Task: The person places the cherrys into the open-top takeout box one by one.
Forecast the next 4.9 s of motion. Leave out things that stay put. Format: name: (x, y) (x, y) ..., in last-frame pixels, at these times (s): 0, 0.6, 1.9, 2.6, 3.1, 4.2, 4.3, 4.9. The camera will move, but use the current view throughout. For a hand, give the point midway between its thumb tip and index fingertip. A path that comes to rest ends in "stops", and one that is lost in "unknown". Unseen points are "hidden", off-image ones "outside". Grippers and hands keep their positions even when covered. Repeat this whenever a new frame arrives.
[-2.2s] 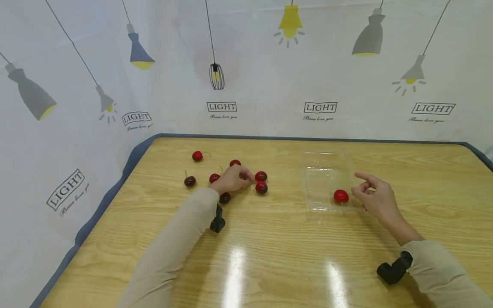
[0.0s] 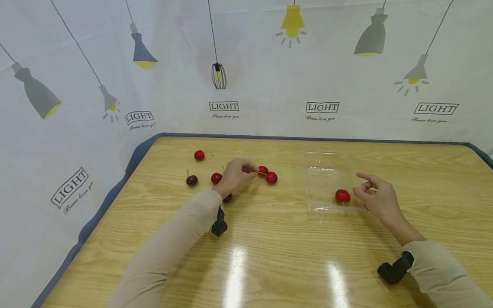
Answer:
pair of red cherries: (267, 175) (266, 176) (264, 176) (264, 179) (270, 182) (287, 171) (286, 167) (281, 159)
left hand: (258, 172) (259, 171) (261, 170) (263, 170) (270, 169) (288, 157) (286, 155) (283, 147)

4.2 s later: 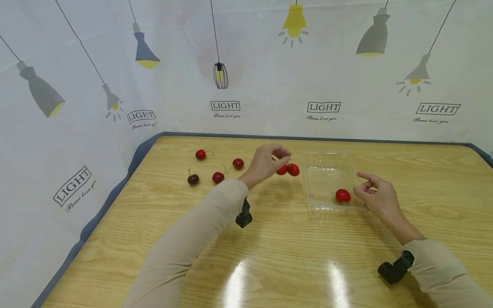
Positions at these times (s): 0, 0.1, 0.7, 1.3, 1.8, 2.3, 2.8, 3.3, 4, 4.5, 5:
pair of red cherries: (288, 170) (287, 167) (282, 159) (282, 154) (285, 151) (292, 145) (303, 148) (313, 153) (322, 161) (325, 164) (330, 167)
left hand: (289, 157) (288, 154) (284, 146) (283, 142) (286, 137) (294, 131) (305, 133) (314, 139) (323, 146) (326, 149) (330, 152)

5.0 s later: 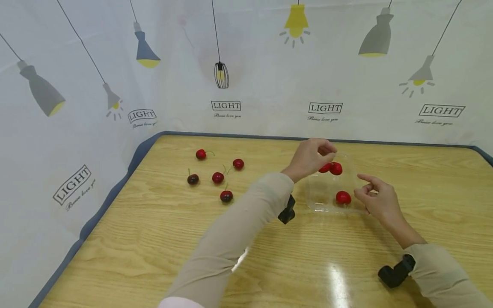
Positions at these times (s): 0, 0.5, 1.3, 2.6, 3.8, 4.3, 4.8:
pair of red cherries: (331, 169) (333, 174) (333, 181) (332, 182) (329, 175) stops
left hand: (331, 154) (334, 159) (335, 168) (329, 168) (316, 167) (306, 171) (304, 188)

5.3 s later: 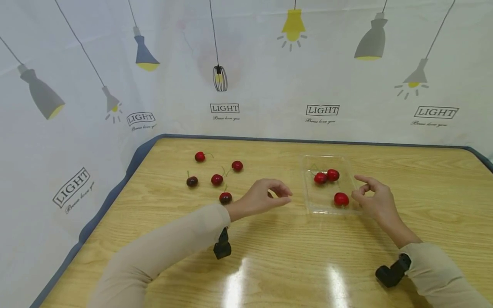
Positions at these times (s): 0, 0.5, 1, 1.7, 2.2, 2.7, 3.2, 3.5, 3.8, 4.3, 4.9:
left hand: (289, 195) (265, 173) (238, 174) (232, 183) (232, 186) stops

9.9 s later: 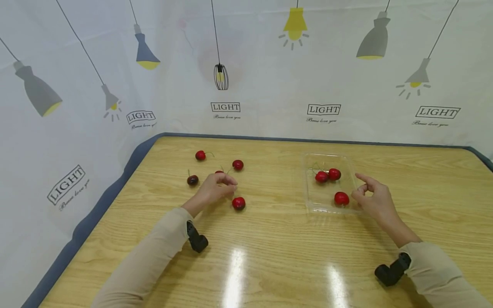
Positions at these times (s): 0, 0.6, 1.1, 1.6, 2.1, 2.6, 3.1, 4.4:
single red cherry: (239, 204) (244, 201) (246, 197) (256, 194) (269, 188) (278, 184) (283, 175) (295, 171)
left hand: (237, 184) (239, 183) (242, 180) (249, 178) (261, 173) (270, 169) (278, 162) (289, 158)

